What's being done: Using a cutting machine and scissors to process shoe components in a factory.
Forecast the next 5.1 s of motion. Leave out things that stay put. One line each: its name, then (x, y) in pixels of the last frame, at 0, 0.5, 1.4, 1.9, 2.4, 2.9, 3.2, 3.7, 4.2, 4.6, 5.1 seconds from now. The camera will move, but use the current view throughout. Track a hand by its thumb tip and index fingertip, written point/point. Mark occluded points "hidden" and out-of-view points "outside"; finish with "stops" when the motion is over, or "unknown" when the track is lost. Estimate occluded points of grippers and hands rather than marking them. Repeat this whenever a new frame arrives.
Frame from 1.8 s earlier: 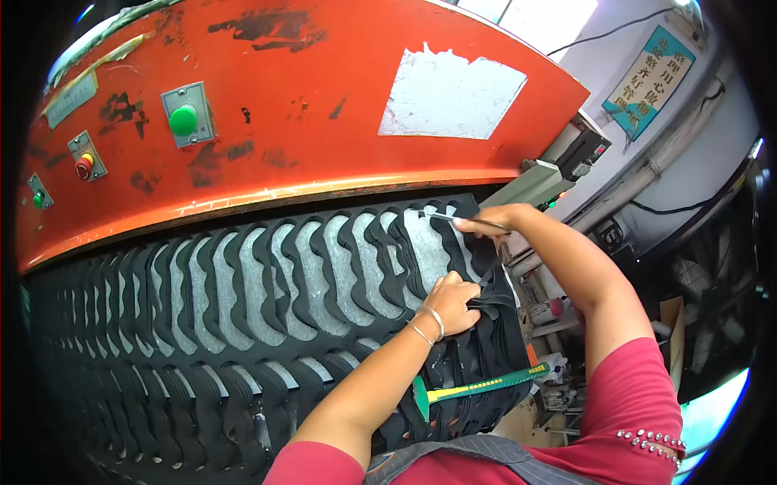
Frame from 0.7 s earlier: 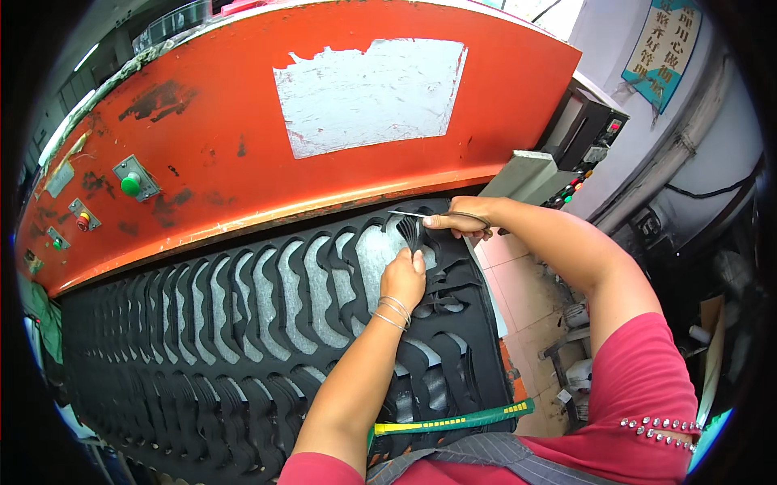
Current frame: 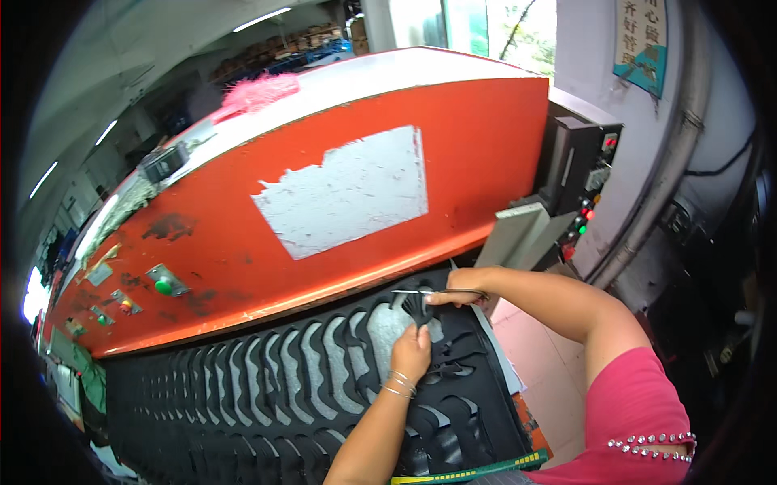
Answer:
yellow-handled scissors: (437, 292) (501, 314) (546, 322) (485, 281) (480, 278) (507, 272) (497, 272) (517, 276) (484, 273) (476, 281) (469, 281)
stack of black die-cut fabric sheets: (297, 424) (284, 426) (307, 429) (312, 426) (321, 423) (313, 425) (315, 424) (320, 424) (324, 423) (327, 427) (331, 426)
left hand: (425, 328)/(421, 332) (410, 354)/(391, 346) (449, 297)/(415, 284) (448, 307)/(423, 295) (466, 302)/(448, 293) (460, 319)/(461, 322) (465, 323)/(468, 316) (466, 323)/(472, 312) (467, 332)/(474, 315) stops
right hand: (422, 300)/(463, 304) (498, 335)/(522, 318) (544, 337)/(547, 331) (478, 291)/(501, 288) (473, 290)/(492, 280) (501, 275)/(521, 278) (491, 283)/(514, 274) (514, 279)/(530, 288) (474, 282)/(503, 279) (469, 294)/(508, 283) (461, 289)/(502, 289)

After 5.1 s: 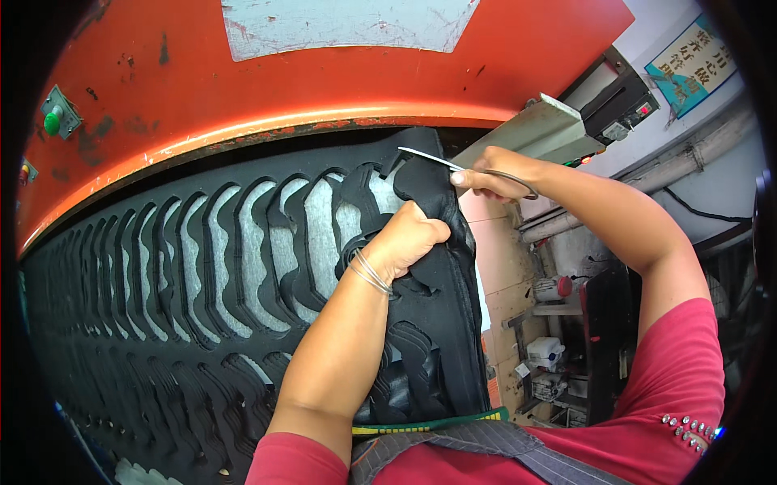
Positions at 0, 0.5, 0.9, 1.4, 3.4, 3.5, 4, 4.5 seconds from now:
yellow-handled scissors: (461, 170) (455, 165) (458, 164) (463, 163) (458, 185) (471, 201) (459, 422) (486, 464)
green and yellow hammer: (425, 424) (425, 424) (425, 424) (425, 424) (425, 424) (425, 424) (425, 424) (403, 457)
stack of black die-cut fabric sheets: (243, 346) (242, 350) (242, 352) (251, 345) (227, 343) (230, 352) (192, 354) (150, 371)
left hand: (443, 233)/(456, 217) (439, 230)/(435, 230) (444, 236)/(435, 239) (444, 239)/(433, 242) (445, 260)/(466, 227) (461, 286)/(478, 260) (400, 265)/(395, 240) (307, 303)/(315, 276)
right hand: (453, 176)/(495, 194) (443, 182)/(485, 176) (443, 185)/(483, 176) (446, 187)/(487, 169) (463, 192)/(480, 221) (472, 205)/(497, 236) (459, 436)/(470, 410) outside/(482, 476)

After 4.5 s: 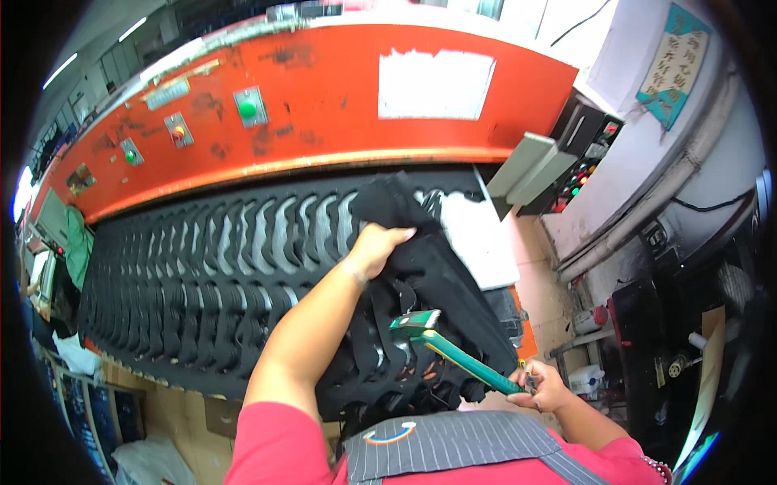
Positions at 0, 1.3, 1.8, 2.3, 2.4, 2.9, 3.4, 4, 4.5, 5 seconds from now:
yellow-handled scissors: (524, 370) (458, 220) (415, 200) (419, 205) (413, 198) (470, 233) (413, 237) (447, 308) (430, 206) (413, 249)
green and yellow hammer: (461, 359) (460, 24) stops
stack of black die-cut fabric sheets: (279, 281) (260, 272) (255, 271) (256, 273) (253, 274) (254, 275) (249, 276) (266, 281) (249, 280) (267, 275)
left hand: (413, 230)/(415, 224) (293, 381)/(312, 388) (325, 431)/(342, 422) (326, 405)/(327, 396) (328, 404)/(329, 397) (319, 412)/(320, 417) (259, 398)/(261, 384) (394, 218)/(370, 202) (376, 222)/(372, 220) (375, 265)/(365, 265)
right hand: (507, 404)/(523, 383) (441, 229)/(468, 231) (402, 184)/(427, 218) (409, 195)/(437, 223) (401, 185)/(427, 215) (463, 217)/(473, 251) (401, 230)/(428, 258) (441, 335)/(462, 321) (427, 197)/(445, 228) (407, 255)/(434, 264)

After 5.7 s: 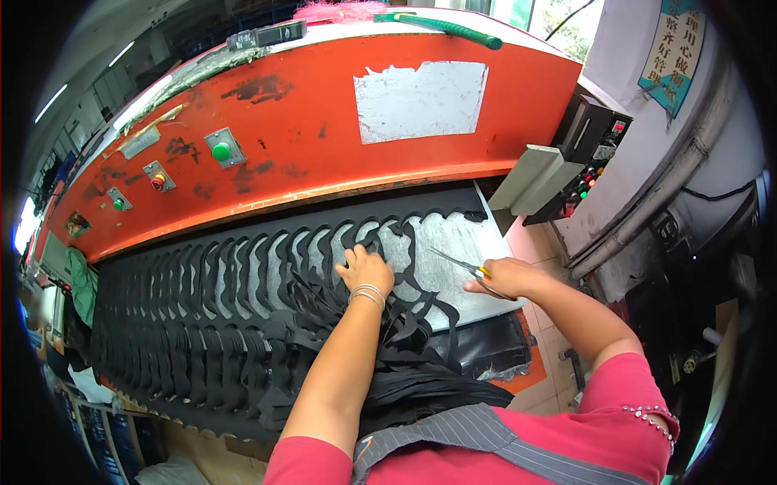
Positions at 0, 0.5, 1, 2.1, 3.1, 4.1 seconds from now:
yellow-handled scissors: (477, 270) (462, 343) (461, 257) (404, 254) (376, 227) (366, 241)
stack of black die-cut fabric sheets: (261, 321) (260, 331) (248, 328) (242, 330) (244, 334) (222, 325)
left hand: (390, 268)/(373, 264) (378, 276)/(341, 257) (366, 290)/(357, 269) (357, 287)/(354, 274) (366, 280)/(355, 268) (310, 322)/(289, 327)
right hand: (467, 288)/(494, 281) (456, 374)/(478, 344) (452, 263)/(482, 280) (392, 266)/(421, 260) (356, 220)/(393, 243) (354, 230)/(390, 258)

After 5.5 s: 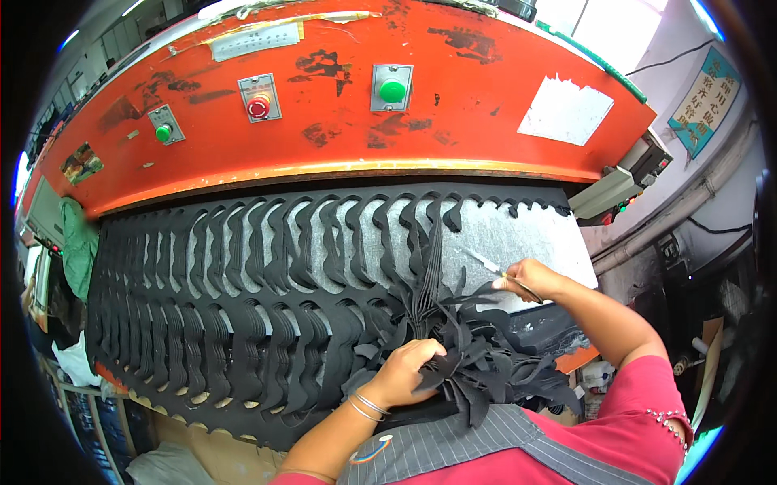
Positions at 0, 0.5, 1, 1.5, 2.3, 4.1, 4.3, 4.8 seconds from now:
yellow-handled scissors: (503, 274) (425, 284) (440, 319) (427, 360) outside outside outside outside
stack of black die-cut fabric sheets: (285, 301) (272, 284) (242, 279) stops
small black fabric piece: hidden (409, 249) (418, 304) (397, 368) hidden hidden hidden hidden
left hand: (439, 382)/(437, 358) (423, 280)/(444, 283) (442, 329)/(455, 336) (434, 376)/(435, 349) (65, 228)/(66, 226) (70, 255)/(81, 264) (128, 287)/(159, 306) (441, 478)/(455, 484)
right hand: (493, 286)/(516, 295) (443, 315)/(454, 288) (480, 320)/(462, 327) (462, 391)/(445, 377) outside outside outside outside

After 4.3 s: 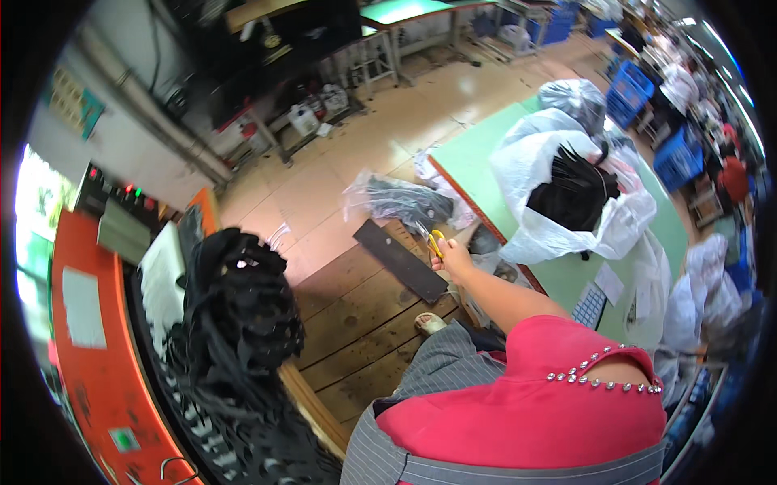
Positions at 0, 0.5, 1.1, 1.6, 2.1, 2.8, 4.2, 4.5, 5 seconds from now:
yellow-handled scissors: (432, 240) (456, 198) (484, 266) hidden hidden hidden hidden hidden hidden
orange-handled scissors: hidden (165, 331) (249, 285) (285, 267) (160, 258) (170, 323) (170, 363) (162, 330) (174, 393)
stack of black die-cut fabric sheets: (231, 388) (231, 388) (231, 388) (231, 388) (231, 388) (294, 473) (273, 464) (290, 467) (283, 475)
left hand: outside (178, 422)/(187, 404) (225, 359)/(242, 342) (249, 352)/(266, 342) (167, 341)/(174, 333) (193, 380)/(198, 391) (188, 378)/(181, 384) (194, 393)/(207, 414) (191, 403)/(194, 408)
right hand: (438, 237)/(434, 245) (456, 212)/(455, 215) (475, 276)/(485, 274) (335, 251)/(319, 256) (189, 290)/(157, 302) (170, 327)/(180, 304) (170, 367)/(173, 338) (166, 326)/(160, 306) (171, 400)/(180, 375)

